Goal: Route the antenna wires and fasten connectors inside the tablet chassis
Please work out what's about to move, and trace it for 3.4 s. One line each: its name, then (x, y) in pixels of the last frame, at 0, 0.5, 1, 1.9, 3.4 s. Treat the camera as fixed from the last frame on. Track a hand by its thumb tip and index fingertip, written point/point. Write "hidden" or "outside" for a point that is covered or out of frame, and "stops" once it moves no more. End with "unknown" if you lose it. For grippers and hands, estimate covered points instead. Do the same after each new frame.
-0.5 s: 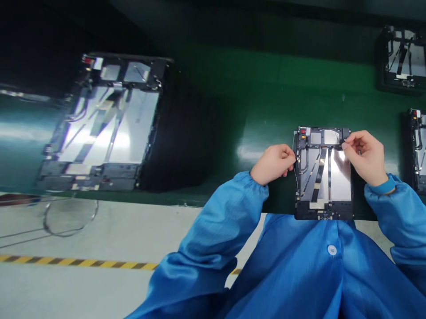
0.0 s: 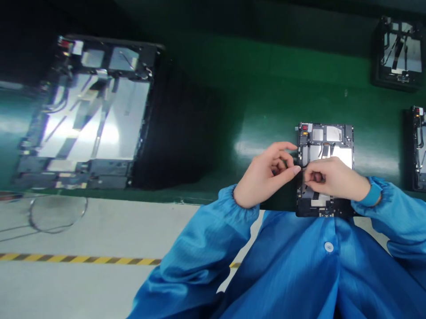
left hand: (299, 171)/(298, 158) (301, 186)/(293, 177) (301, 173)/(290, 168) (300, 172)/(289, 166) (299, 154)/(289, 144)
right hand: (310, 179)/(308, 185) (303, 162)/(301, 168) (305, 157)/(301, 164) (305, 149)/(303, 155) (306, 138)/(303, 137)

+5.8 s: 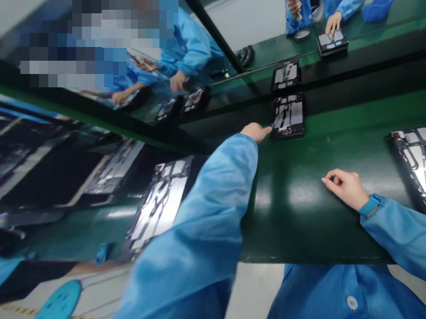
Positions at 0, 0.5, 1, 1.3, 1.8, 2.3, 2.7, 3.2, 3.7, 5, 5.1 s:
open tablet chassis: (288, 116) (300, 108) (310, 128) (317, 142) (341, 203) stops
left hand: (271, 137)/(262, 137) (291, 125)/(278, 126) unknown
right hand: (324, 180)/(324, 182) (311, 183)/(313, 184) (316, 182)/(318, 185) (360, 149)/(360, 149) (342, 157)/(341, 158) (326, 157)/(326, 160) (337, 179)/(333, 178) (330, 190)/(332, 192) (329, 190)/(329, 190) (349, 180)/(346, 180) (349, 181)/(350, 178)

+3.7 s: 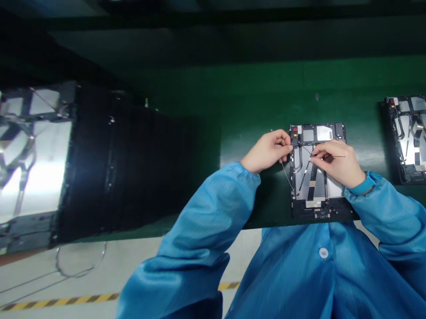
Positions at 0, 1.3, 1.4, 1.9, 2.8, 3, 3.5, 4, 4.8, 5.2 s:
left hand: (294, 150)/(288, 146) (309, 154)/(305, 150) (307, 155)/(305, 150) (318, 149)/(315, 151) (332, 141)/(334, 145) (339, 140)/(337, 144) (329, 136)/(329, 140) (328, 135)/(328, 140) (329, 133)/(331, 135) (321, 129)/(316, 118)
right hand: (310, 158)/(311, 158) (332, 149)/(330, 149) (333, 149)/(334, 147) (340, 145)/(344, 141) (341, 140)/(352, 138) (341, 136)/(351, 135) (335, 142)/(342, 134) (336, 142)/(342, 135) (339, 141)/(345, 134) (299, 180)/(289, 170)

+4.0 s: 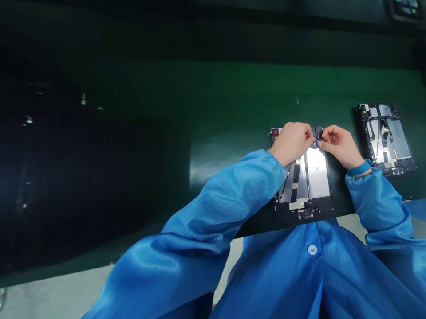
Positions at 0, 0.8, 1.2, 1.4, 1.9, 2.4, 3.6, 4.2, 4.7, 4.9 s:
left hand: (310, 138)/(310, 142) (311, 136)/(312, 138) (302, 132)/(297, 122) (284, 157)/(279, 139) (281, 190)/(271, 190) (280, 192)/(269, 189) (277, 176)/(269, 167) (276, 168)/(267, 162) stops
right hand: (317, 145)/(323, 138) (320, 143)/(325, 136) (282, 184)/(271, 173) (270, 185)/(264, 192) (278, 169)/(275, 173) (280, 164)/(281, 170) (279, 153)/(276, 156) stops

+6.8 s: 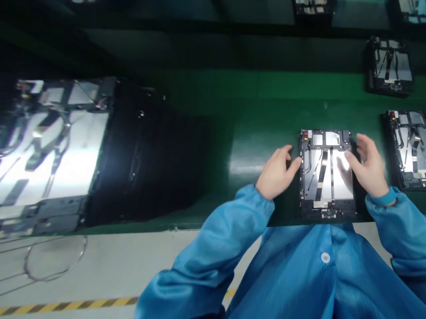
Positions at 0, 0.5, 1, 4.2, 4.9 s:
open tablet chassis: (327, 175) (281, 153) hidden (7, 143) (7, 143)
open tablet chassis: (391, 66) (391, 66) (391, 66) (326, 155) (311, 185)
left hand: (300, 158)/(297, 153) (253, 153)/(234, 111) unknown
right hand: (342, 152)/(351, 134) (325, 150)/(322, 138) (313, 155)/(305, 156) (321, 147)/(329, 123) (320, 136)/(323, 130)

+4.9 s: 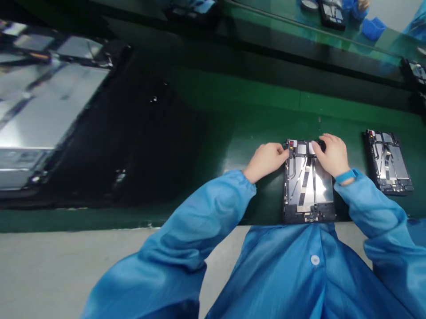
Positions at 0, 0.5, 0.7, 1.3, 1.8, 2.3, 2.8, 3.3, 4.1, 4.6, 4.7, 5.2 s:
left hand: (287, 152)/(284, 162) (273, 159)/(273, 163) (262, 168)/(260, 166) (287, 163)/(284, 158) (291, 162)/(281, 158) (284, 162)/(283, 161) (287, 157)/(284, 160) (297, 159)/(294, 160) (302, 167)/(302, 165) (318, 158)/(316, 160) (319, 158)/(316, 160) (322, 158)/(324, 158)
right hand: (314, 146)/(316, 141) (308, 141)/(310, 147) (311, 155)/(315, 162) (307, 169)/(308, 174) (306, 170)/(306, 175) (309, 170)/(308, 175) (311, 169)/(308, 173) (322, 157)/(321, 157) (324, 161)/(328, 159) (325, 159)/(331, 157) (326, 159)/(332, 156) (328, 158)/(336, 154)

